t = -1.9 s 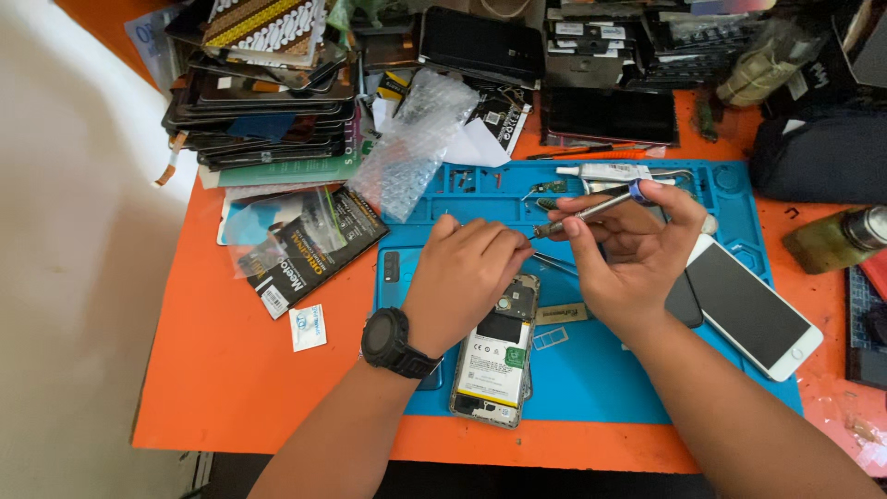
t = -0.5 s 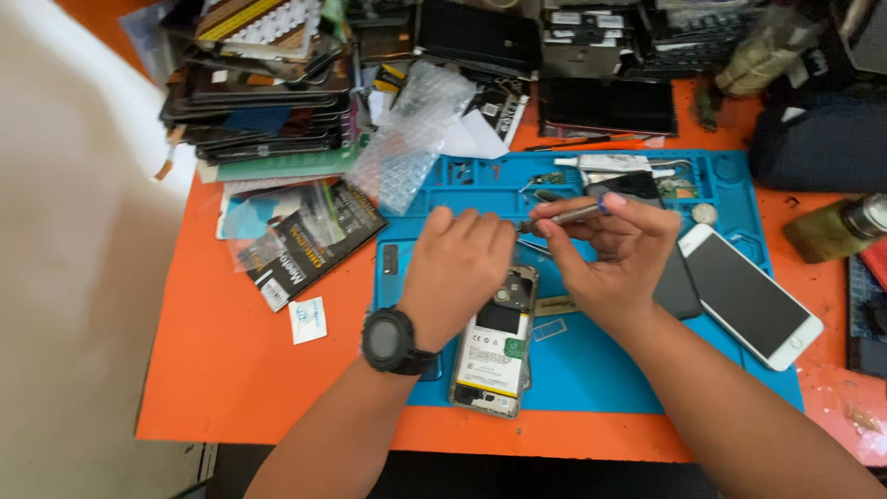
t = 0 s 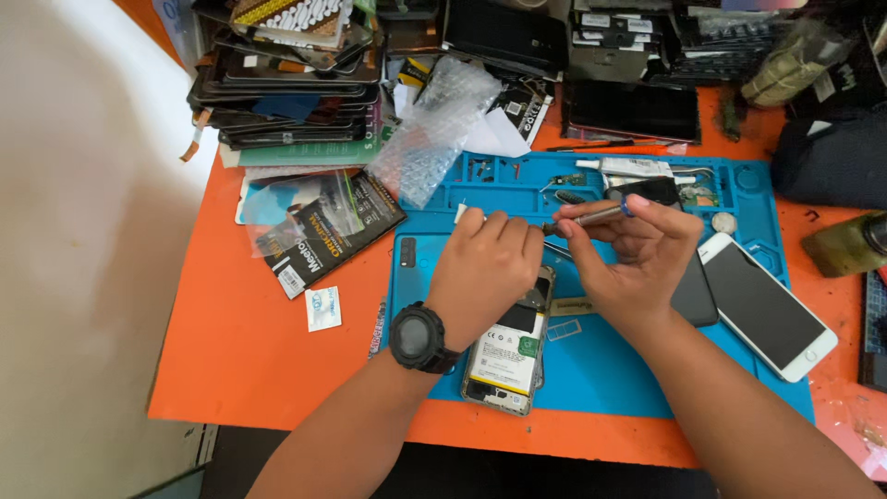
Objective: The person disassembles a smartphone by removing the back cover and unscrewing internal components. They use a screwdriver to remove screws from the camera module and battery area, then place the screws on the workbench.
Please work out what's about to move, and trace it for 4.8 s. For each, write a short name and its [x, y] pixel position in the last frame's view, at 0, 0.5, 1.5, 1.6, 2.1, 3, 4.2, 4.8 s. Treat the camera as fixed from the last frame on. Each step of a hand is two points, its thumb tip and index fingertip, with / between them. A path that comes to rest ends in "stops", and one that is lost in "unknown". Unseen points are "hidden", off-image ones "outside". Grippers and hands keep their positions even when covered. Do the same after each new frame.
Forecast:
silver precision screwdriver with blue cap: [589, 218] [587, 221] [571, 239] [564, 244] [560, 246] [548, 249] [601, 221] [613, 218]
left hand: [526, 228]/[520, 240] [530, 234]/[521, 244] [499, 283]/[507, 282] [497, 278]/[507, 280] [496, 281]/[510, 282] [524, 329]/[516, 284] [547, 274]/[536, 243] [550, 251]/[559, 249]
right hand: [568, 226]/[631, 199] [562, 229]/[626, 198] [556, 253]/[606, 213] [552, 256]/[591, 221] [553, 257]/[581, 220] [547, 260]/[553, 230] [583, 241]/[654, 182] [594, 234]/[676, 175]

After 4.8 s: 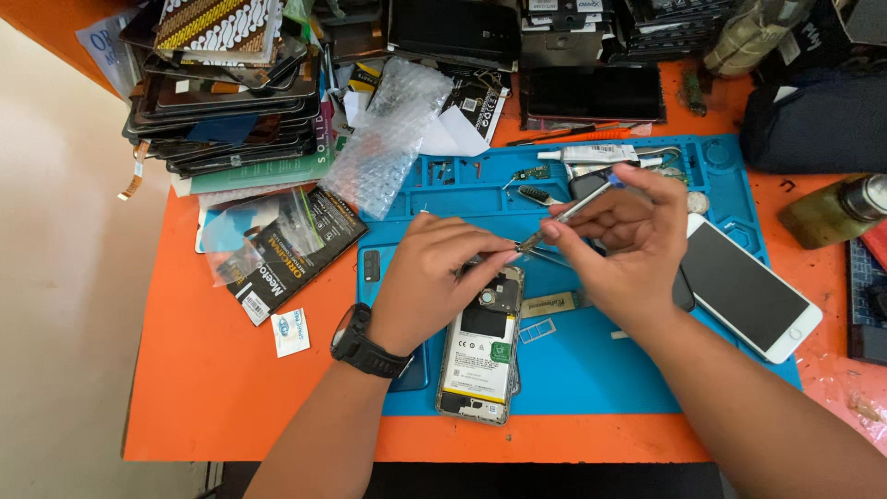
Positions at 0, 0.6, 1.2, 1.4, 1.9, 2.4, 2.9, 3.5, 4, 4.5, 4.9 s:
silver precision screwdriver with blue cap: [571, 211] [574, 212] [575, 229] [560, 232] [560, 238] [503, 270] [495, 275] [487, 283] [485, 284] [483, 287] [516, 251]
left hand: [507, 252]/[514, 250] [503, 253]/[506, 249] [516, 269]/[507, 266] [512, 265]/[501, 264] [519, 284]/[498, 245] [488, 363]/[466, 319] [492, 363]/[468, 313] [492, 362]/[468, 315] [493, 361]/[467, 315] [491, 362]/[468, 312] [492, 360]/[473, 308]
right hand: [554, 228]/[629, 160] [557, 227]/[638, 159] [551, 248]/[624, 203] [545, 253]/[601, 206] [540, 255]/[607, 213] [494, 292]/[514, 247] [493, 299]/[504, 252] [498, 299]/[487, 269] [483, 307]/[488, 275] [486, 313]/[482, 280] [508, 273]/[535, 215]

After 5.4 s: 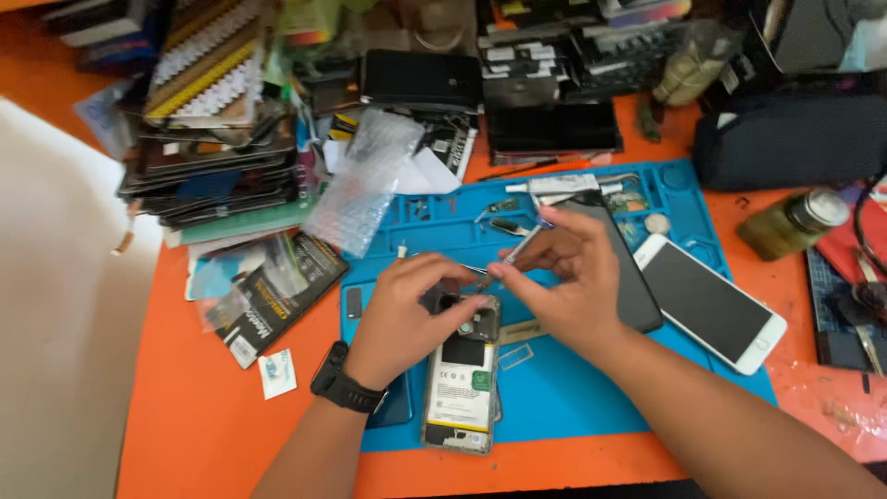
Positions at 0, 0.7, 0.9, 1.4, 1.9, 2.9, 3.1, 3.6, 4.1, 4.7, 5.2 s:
silver precision screwdriver with blue cap: [517, 251] [517, 254] [519, 253] [535, 254] [535, 274] [532, 265] [532, 260] [491, 284] [468, 284] [477, 280] [455, 295]
left hand: [480, 297]/[477, 280] [465, 293]/[473, 293] [467, 295]/[476, 294] [462, 296]/[464, 296] [470, 304]/[472, 304] [463, 289]/[468, 285] [466, 294]/[467, 290] [457, 361]/[448, 292] [458, 359]/[456, 291] stops
right hand: [499, 272]/[551, 202] [503, 274]/[557, 205] [502, 272]/[557, 204] [511, 271]/[579, 209] [513, 291]/[581, 243] [514, 274]/[589, 234] [506, 272]/[575, 235] [479, 306]/[509, 264] [469, 296]/[479, 256] [471, 300]/[483, 257] [460, 312]/[454, 280]

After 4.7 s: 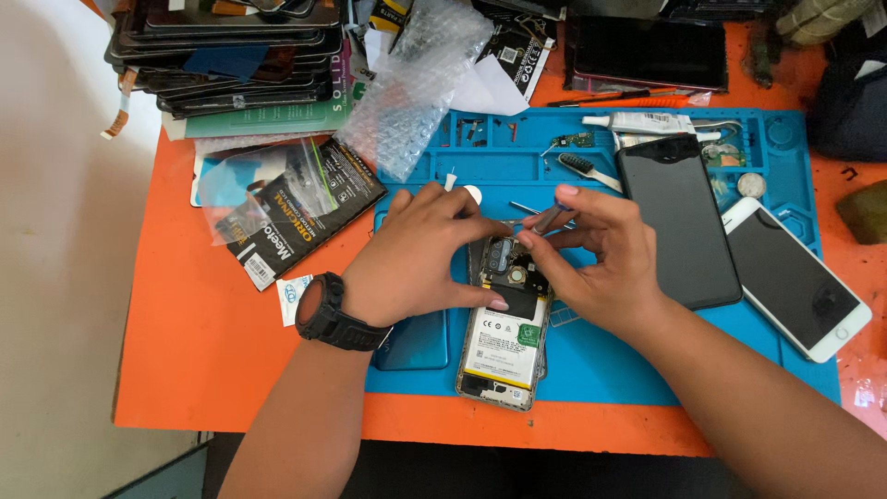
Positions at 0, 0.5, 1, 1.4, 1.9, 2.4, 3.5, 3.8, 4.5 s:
silver precision screwdriver with blue cap: [546, 222] [521, 236] [512, 241] [509, 244] [582, 185] [583, 188] [631, 185] [617, 189] [607, 198]
left hand: [503, 310]/[509, 235] [503, 310]/[507, 237] [502, 310]/[500, 240] [503, 310]/[501, 240] [520, 257]/[513, 219] [525, 236]/[527, 226] [524, 230]/[526, 225] [528, 235]/[528, 233] [523, 229]/[523, 227]
right hand: [531, 244]/[565, 195] [518, 257]/[528, 218] [513, 260]/[517, 226] [513, 270]/[513, 229] [561, 200]/[629, 130] [554, 209]/[624, 139] [592, 195]/[709, 146] [582, 199]/[689, 151] [566, 214]/[671, 174]

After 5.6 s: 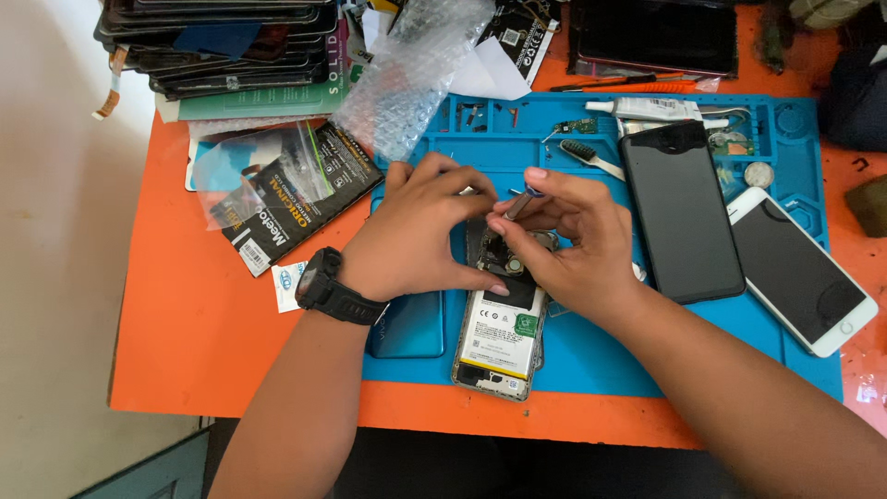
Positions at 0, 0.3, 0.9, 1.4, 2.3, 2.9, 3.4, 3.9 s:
silver precision screwdriver with blue cap: [516, 209] [506, 212] [496, 222] [496, 229] [508, 208] [683, 134] [709, 125] [714, 128]
opened smartphone with exposed battery: [504, 315] [503, 316] [503, 315] [502, 316] [504, 314] [513, 317] [514, 302] [538, 290]
left hand: [504, 297]/[495, 226] [504, 295]/[491, 233] [503, 295]/[505, 218] [504, 295]/[494, 235] [504, 295]/[496, 225] [494, 325]/[546, 315] [489, 297]/[532, 268] [506, 328]/[533, 237]
right hand: [497, 232]/[532, 176] [494, 237]/[516, 185] [501, 234]/[499, 199] [483, 241]/[501, 213] [496, 235]/[521, 185] [653, 130]/[771, 91] [676, 121]/[802, 80] [677, 130]/[808, 77]

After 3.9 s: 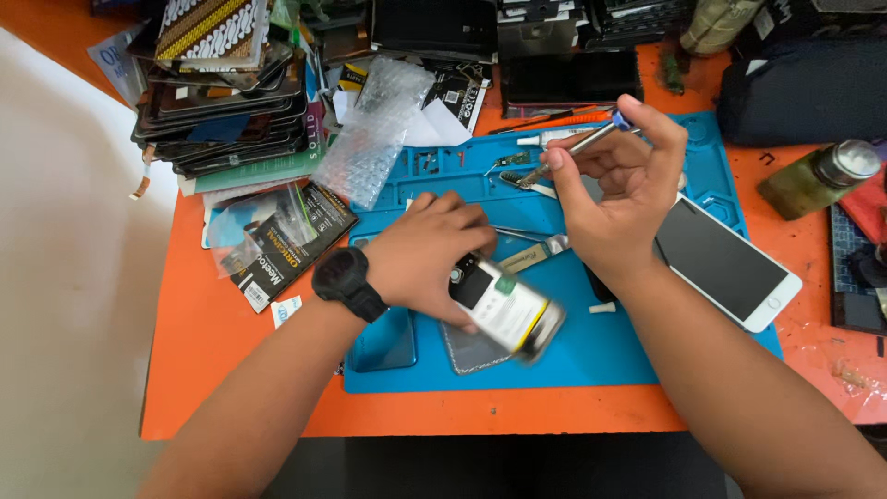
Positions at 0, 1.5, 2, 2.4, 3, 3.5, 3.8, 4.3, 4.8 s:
silver precision screwdriver with blue cap: [574, 148] [542, 206] [544, 207] [546, 212] [572, 203] [574, 207] [568, 206] [600, 203] [561, 228]
left hand: [471, 335]/[486, 254] [505, 260]/[502, 237] [504, 252]/[506, 240] [497, 239]/[503, 240] [499, 251]/[481, 237] [502, 249]/[484, 238] [494, 244]/[466, 238] [509, 319]/[503, 273] [509, 336]/[513, 275]
right hand: [555, 153]/[618, 105] [530, 216]/[575, 161] [530, 223]/[571, 170] [524, 229]/[573, 177] [561, 204]/[623, 160] [559, 208]/[625, 169] [560, 210]/[621, 177] [589, 205]/[656, 161] [555, 241]/[586, 197]

